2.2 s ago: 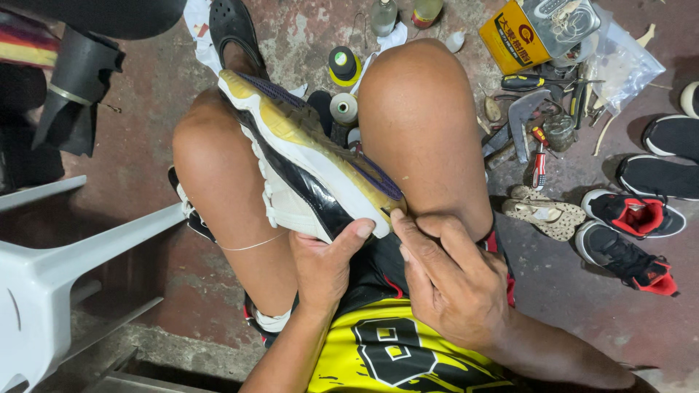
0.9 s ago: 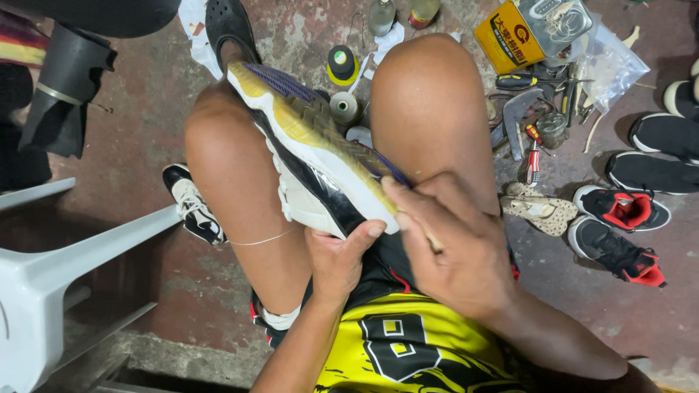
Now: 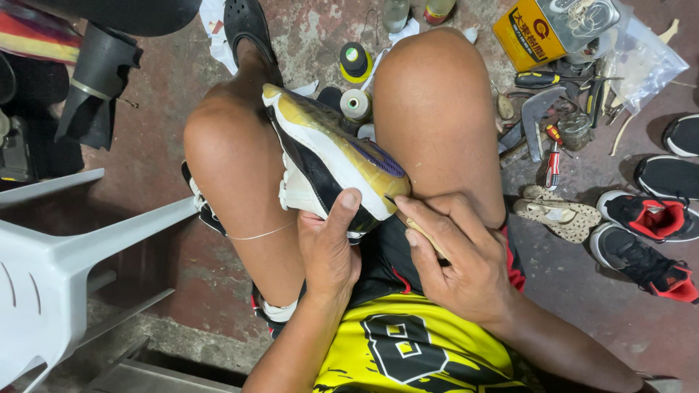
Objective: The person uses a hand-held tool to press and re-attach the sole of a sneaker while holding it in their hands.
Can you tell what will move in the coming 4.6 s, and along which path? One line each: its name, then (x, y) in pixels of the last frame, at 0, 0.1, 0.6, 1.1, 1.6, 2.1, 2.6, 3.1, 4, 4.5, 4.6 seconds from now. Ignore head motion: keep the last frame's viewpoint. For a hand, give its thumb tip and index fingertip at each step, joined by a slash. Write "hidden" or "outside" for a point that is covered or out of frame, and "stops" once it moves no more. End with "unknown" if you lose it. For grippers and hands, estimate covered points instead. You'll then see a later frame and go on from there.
white and black sneaker with yellow and purple sole: (331, 162) (332, 162) (329, 163) (329, 164) (330, 160) (330, 161) (324, 164) (284, 196) (357, 235) (337, 215) (343, 212)
wooden-handled awl: (421, 230) (421, 231) (414, 226) (410, 223) (408, 219) (403, 218) (473, 188) (464, 213) (492, 263) (463, 255) (465, 255)
left hand: (352, 195)/(339, 161) (351, 194)/(339, 161) (352, 194)/(341, 164) (358, 197)/(343, 166) (365, 197)/(353, 171) (369, 196)/(360, 173) (372, 214)/(358, 188) (402, 286)/(358, 227) (349, 382)/(351, 229) (356, 357)/(345, 226) (330, 352)/(342, 213)
right hand: (414, 231)/(405, 198) (413, 229)/(404, 196) (414, 230)/(402, 197) (410, 232)/(401, 200) (405, 231)/(399, 196) (400, 229)/(394, 191) (457, 192)/(448, 168) (462, 203)/(438, 192) (435, 274)/(442, 259) (414, 268)/(445, 264) (409, 272)/(446, 266)

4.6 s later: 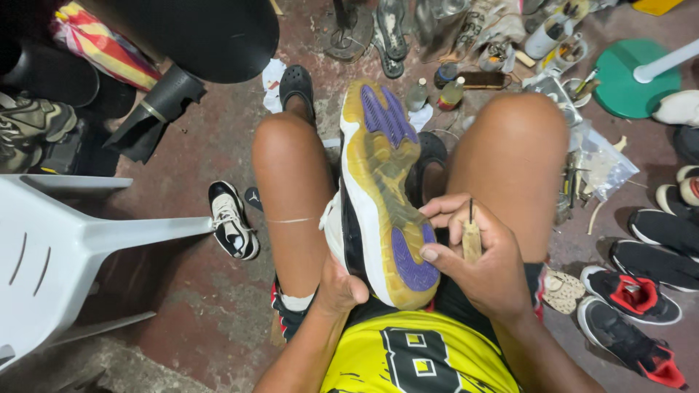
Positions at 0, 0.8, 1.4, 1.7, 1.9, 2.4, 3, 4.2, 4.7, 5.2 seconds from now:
white and black sneaker with yellow and purple sole: (380, 194) (344, 134) (362, 125) (369, 125) (365, 137) (358, 140) (353, 139) (330, 139) stops
wooden-handled awl: (472, 238) (455, 227) (430, 235) (431, 225) (451, 214) (422, 223) (425, 218) (402, 202) (399, 198) (404, 191)
left hand: (360, 296)/(373, 203) (329, 226)/(350, 189) (376, 207)/(369, 167) (369, 205)/(370, 171) (364, 213)/(367, 173) (365, 211)/(365, 175) (377, 209)/(362, 177) (394, 213)/(380, 195) stops
right hand: (425, 250)/(456, 245) (399, 233)/(438, 228) (383, 222)/(416, 228) (384, 228)/(420, 218) (443, 220)/(436, 211) (412, 222)/(405, 198) (414, 215)/(405, 191) (404, 212)/(387, 181) (401, 209)/(381, 177) (405, 208)/(381, 177)

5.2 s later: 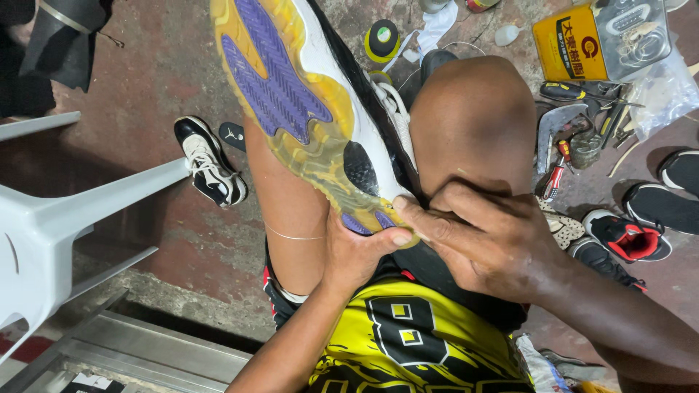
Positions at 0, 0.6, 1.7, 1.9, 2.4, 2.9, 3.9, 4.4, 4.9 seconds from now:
white and black sneaker with yellow and purple sole: (317, 118) (334, 126) (337, 123) (332, 121) (330, 119) (335, 117) (340, 114) (334, 113) (330, 106)
wooden-handled awl: (428, 218) (450, 220) (431, 209) (431, 206) (426, 203) (434, 206) (435, 205) (424, 201) (431, 202)
left hand: (408, 232)/(391, 195) (417, 235)/(378, 177) (421, 226)/(369, 170) (422, 224)/(365, 170) (419, 220)/(366, 169) (418, 220)/(367, 167) (419, 220)/(370, 163) (418, 218)/(365, 162) (417, 217)/(362, 163)
right hand: (426, 234)/(399, 201) (439, 221)/(412, 192) (446, 232)/(411, 200) (451, 228)/(408, 196) (428, 225)/(397, 193) (431, 234)/(404, 195) (437, 220)/(410, 192) (432, 225)/(404, 191) (422, 227)/(397, 189)

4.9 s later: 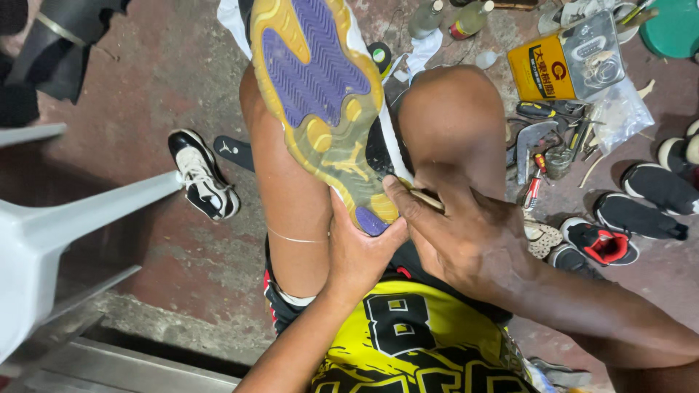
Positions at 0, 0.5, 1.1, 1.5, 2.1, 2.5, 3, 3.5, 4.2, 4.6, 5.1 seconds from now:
white and black sneaker with yellow and purple sole: (328, 115) (320, 113) (320, 110) (325, 111) (327, 114) (335, 121) (329, 133) (369, 190) (435, 251) (418, 214) (439, 228)
wooden-handled awl: (424, 196) (412, 192) (413, 187) (413, 188) (415, 199) (447, 217) (478, 218) (549, 151) (486, 136) (572, 176) (509, 250)
left hand: (409, 217)/(356, 168) (408, 211)/(357, 171) (403, 206)/(354, 166) (408, 210)/(357, 167) (412, 217)/(364, 172) (415, 219)/(366, 167) (426, 248)/(379, 184) (363, 315)/(346, 293) (405, 224)/(403, 187) (386, 221)/(398, 185) (377, 239)/(344, 213)
right hand: (416, 222)/(393, 184) (409, 225)/(386, 179) (401, 215)/(382, 177) (404, 218)/(384, 175) (407, 212)/(391, 178) (453, 227)/(432, 191) (419, 244)/(458, 196) (501, 210)/(511, 142) (496, 231)/(452, 155) (505, 182)/(541, 150) (443, 271)/(502, 231)

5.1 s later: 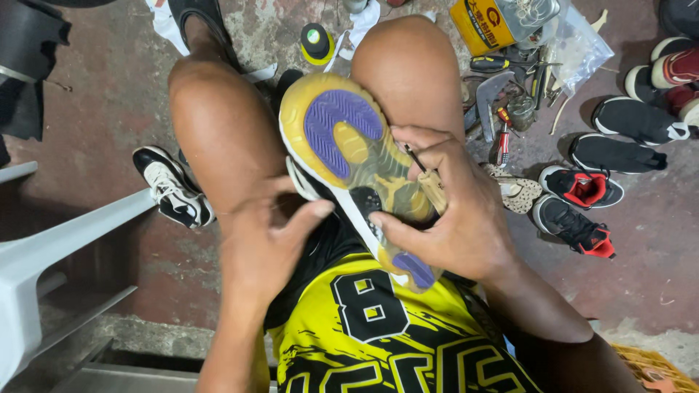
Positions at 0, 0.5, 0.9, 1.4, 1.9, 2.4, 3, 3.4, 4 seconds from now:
white and black sneaker with yellow and purple sole: (358, 178) (336, 204) (329, 202) (327, 201) (330, 200) (330, 199) (330, 206) stops
wooden-handled awl: (430, 186) (413, 207) (408, 246) (392, 238) (382, 231) (374, 225) (384, 231) (382, 231) (381, 226)
left hand: (317, 205)/(290, 189) (284, 163)/(275, 128) (270, 175)/(271, 142) (267, 174)/(268, 148) (263, 171)/(269, 147) (255, 174)/(267, 147) stops
right hand: (377, 221)/(415, 167) (380, 219)/(399, 182) (393, 247)/(388, 223) (389, 249)/(381, 228) (385, 239)/(371, 221) (380, 236)/(361, 219) (389, 242)/(368, 219) (386, 247)/(365, 223) (384, 244)/(362, 221)

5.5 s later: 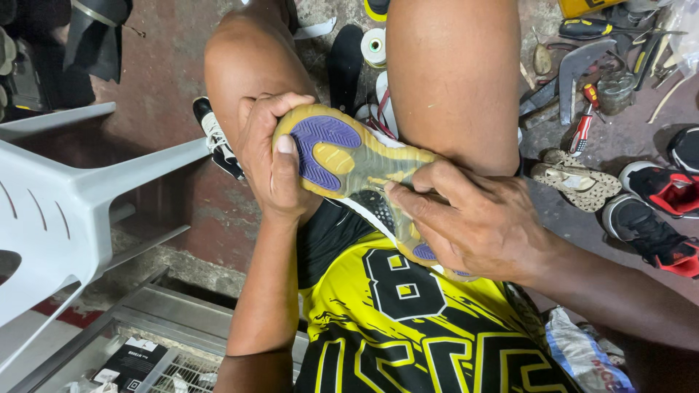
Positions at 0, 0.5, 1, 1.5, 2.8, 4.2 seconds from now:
white and black sneaker with yellow and purple sole: (366, 177) (368, 179) (364, 180) (363, 184) (363, 188) (357, 189)
left hand: (286, 139)/(304, 100) (290, 141)/(307, 102) (289, 142)/(305, 102) (290, 146)/(305, 105) (282, 151)/(300, 108) (276, 154)/(295, 112)
right hand: (421, 217)/(392, 188) (431, 216)/(397, 192) (425, 221)/(389, 192) (424, 229)/(391, 196) (430, 218)/(389, 194) (416, 219)/(379, 195)

